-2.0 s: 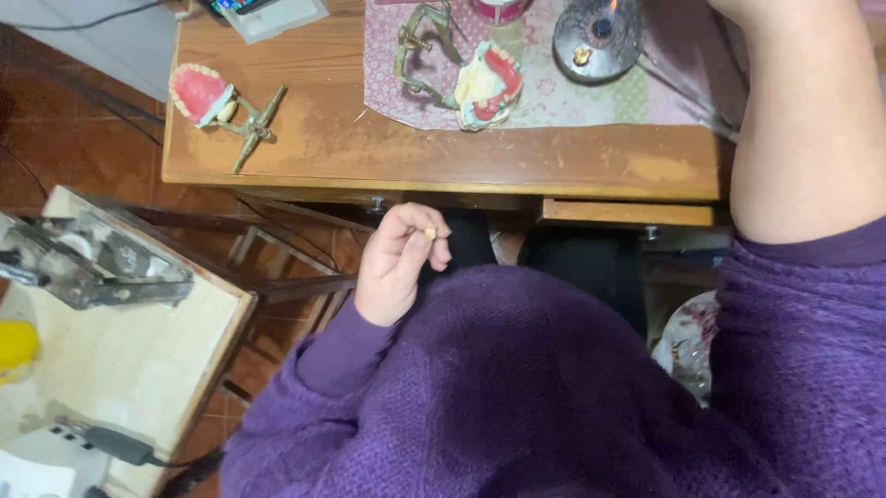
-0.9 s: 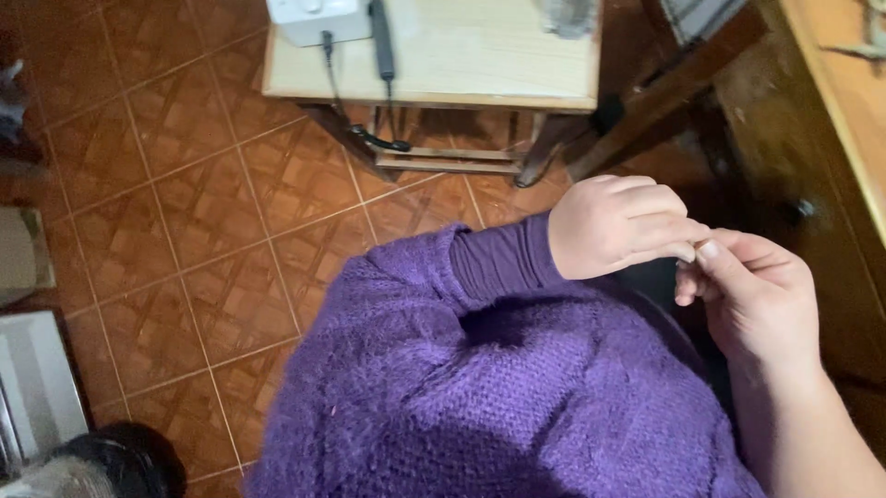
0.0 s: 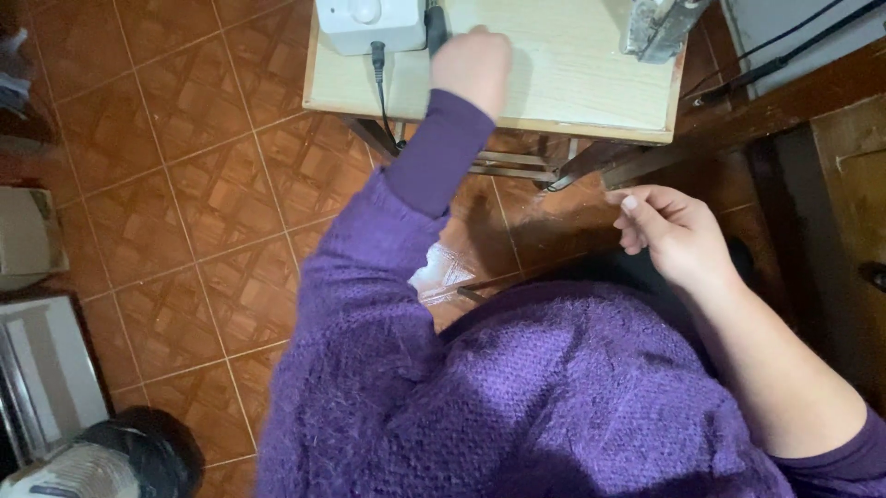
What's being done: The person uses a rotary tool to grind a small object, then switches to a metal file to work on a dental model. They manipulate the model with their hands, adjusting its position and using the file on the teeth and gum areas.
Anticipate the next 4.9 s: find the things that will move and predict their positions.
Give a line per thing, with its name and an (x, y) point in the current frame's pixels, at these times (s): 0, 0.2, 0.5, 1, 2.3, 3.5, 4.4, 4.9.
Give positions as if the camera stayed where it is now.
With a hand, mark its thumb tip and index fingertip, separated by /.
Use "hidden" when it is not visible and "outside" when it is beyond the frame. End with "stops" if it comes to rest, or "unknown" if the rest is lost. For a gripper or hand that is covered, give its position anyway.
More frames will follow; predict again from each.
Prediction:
small ivory denture tooth: (681, 121) (664, 89) stops
dark gray rotary tool handpiece: (435, 25) (433, 20) (459, 29) (844, 156) outside outside outside (748, 228)
left hand: (488, 58)/(487, 66) (459, 56)/(419, 36) (461, 80)/(432, 57) (707, 191)/(722, 108) outside outside outside (689, 152)/(710, 131)
right hand: (630, 202)/(611, 201) (642, 201)/(621, 200) (624, 181)/(609, 179) (735, 173)/(746, 146) (840, 330)/(865, 344) (845, 339)/(867, 351) (879, 252)/(851, 239) (688, 245)/(703, 191)

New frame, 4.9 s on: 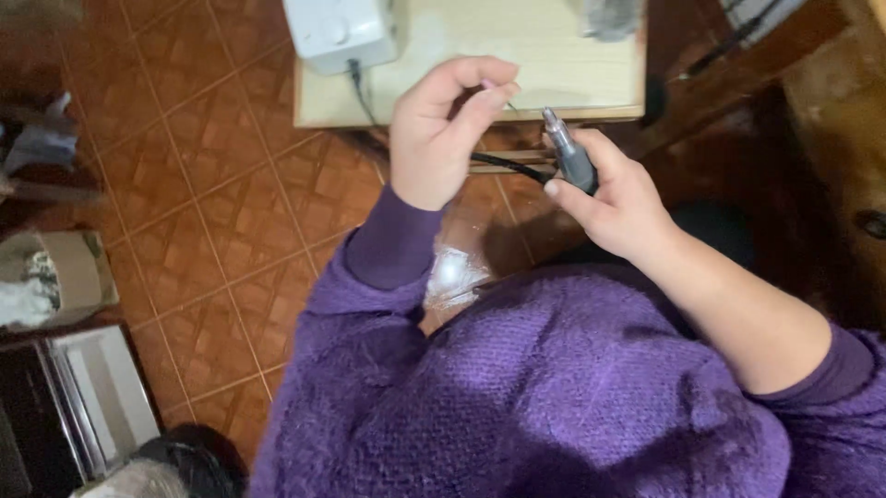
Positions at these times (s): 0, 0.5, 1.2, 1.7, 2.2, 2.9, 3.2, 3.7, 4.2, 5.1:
small ivory denture tooth: hidden (478, 40) (478, 40) (478, 40) (478, 40) (525, 75) (548, 93) (594, 128) (587, 134) (580, 135)
dark gray rotary tool handpiece: (573, 160) (541, 184) (579, 178) (647, 170) (649, 152) (630, 158) (631, 166) (634, 161) (629, 163) (605, 176)
pink grinding bit: (494, 90) (472, 100) (544, 117) (658, 69) (695, 48) (652, 70) (651, 82) (691, 67) (655, 91) (586, 168)
left hand: (503, 95)/(510, 71) (481, 107)/(486, 84) (550, 127)/(552, 99) unknown
right hand: (555, 192)/(557, 138) (525, 213)/(521, 173) (567, 186)/(587, 181) (694, 130)/(624, 133) (661, 120)/(631, 159) (617, 137)/(609, 160) (611, 146)/(612, 171) (591, 145)/(592, 162) (611, 154)/(596, 150) (572, 176)/(605, 193)

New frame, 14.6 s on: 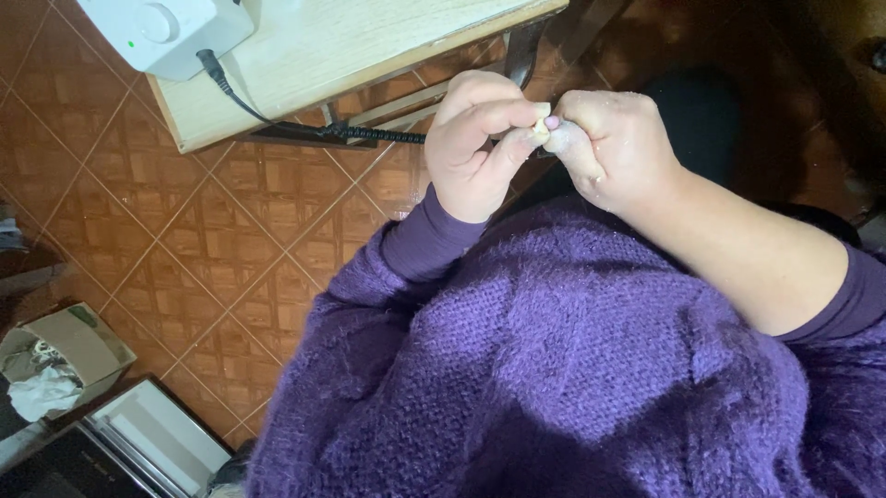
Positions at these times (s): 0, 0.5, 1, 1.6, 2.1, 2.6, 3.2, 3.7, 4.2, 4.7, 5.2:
dark gray rotary tool handpiece: (570, 127) (572, 129) (575, 126) (571, 124) (573, 116) (572, 117) (577, 116) (578, 117) (609, 111) (617, 123) (612, 121)
pink grinding bit: (552, 122) (554, 126) (555, 124) (546, 123) (553, 113) (551, 116) (554, 113) (554, 118) (589, 103) (603, 42) (606, 42)
left hand: (549, 130)/(546, 116) (553, 134)/(544, 121) (543, 134)/(542, 118) (532, 129)/(536, 114) (538, 133)/(542, 114) (534, 131)/(542, 114) (530, 129)/(543, 110) (536, 127)/(540, 111) (537, 126)/(539, 108) (533, 106)/(543, 98) (533, 114)/(543, 103)
right hand: (549, 124)/(563, 144) (548, 123)/(566, 139) (548, 124)/(580, 136) (537, 118)/(588, 128) (537, 118)/(584, 132) (543, 114)/(582, 131) (538, 117)/(585, 123) (533, 113)/(592, 122) (559, 113)/(583, 110) (540, 116)/(549, 124) (552, 119)/(549, 120)

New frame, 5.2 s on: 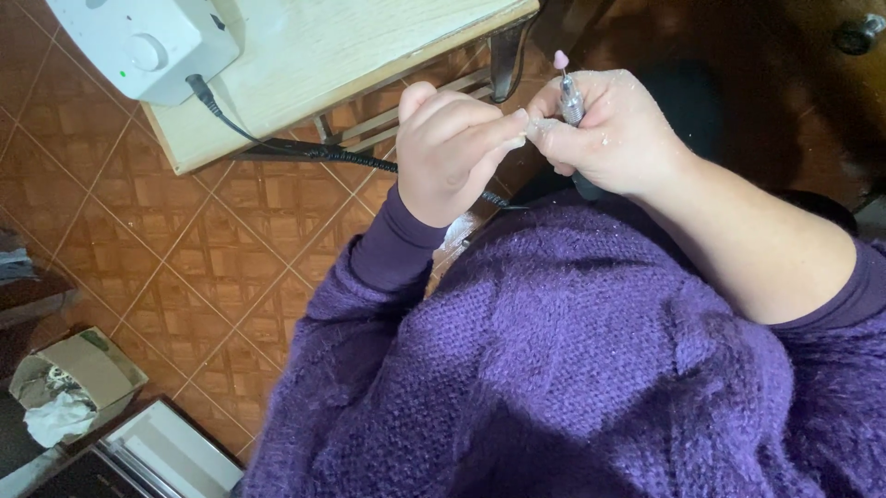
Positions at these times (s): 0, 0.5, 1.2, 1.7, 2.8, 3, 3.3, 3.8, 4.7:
dark gray rotary tool handpiece: (577, 131) (584, 132) (581, 114) (589, 68) (554, 87) (394, 49) (282, 1) outside outside
pink grinding bit: (561, 61) (567, 62) (566, 78) (574, 31) outside outside outside outside outside
left hand: (518, 131)/(524, 120) (519, 130)/(528, 121) (522, 125)/(520, 109) (444, 76)/(449, 80) (517, 165)/(524, 162) (398, 90)/(398, 91) (306, 35)/(306, 39) (566, 69)/(580, 60) outside
right hand: (537, 135)/(534, 137) (539, 134)/(536, 140) (536, 135)/(536, 136) (565, 97)/(553, 103) (536, 27)/(504, 12) (551, 64)/(582, 35) (594, 69)/outside (543, 104)/(531, 56) outside

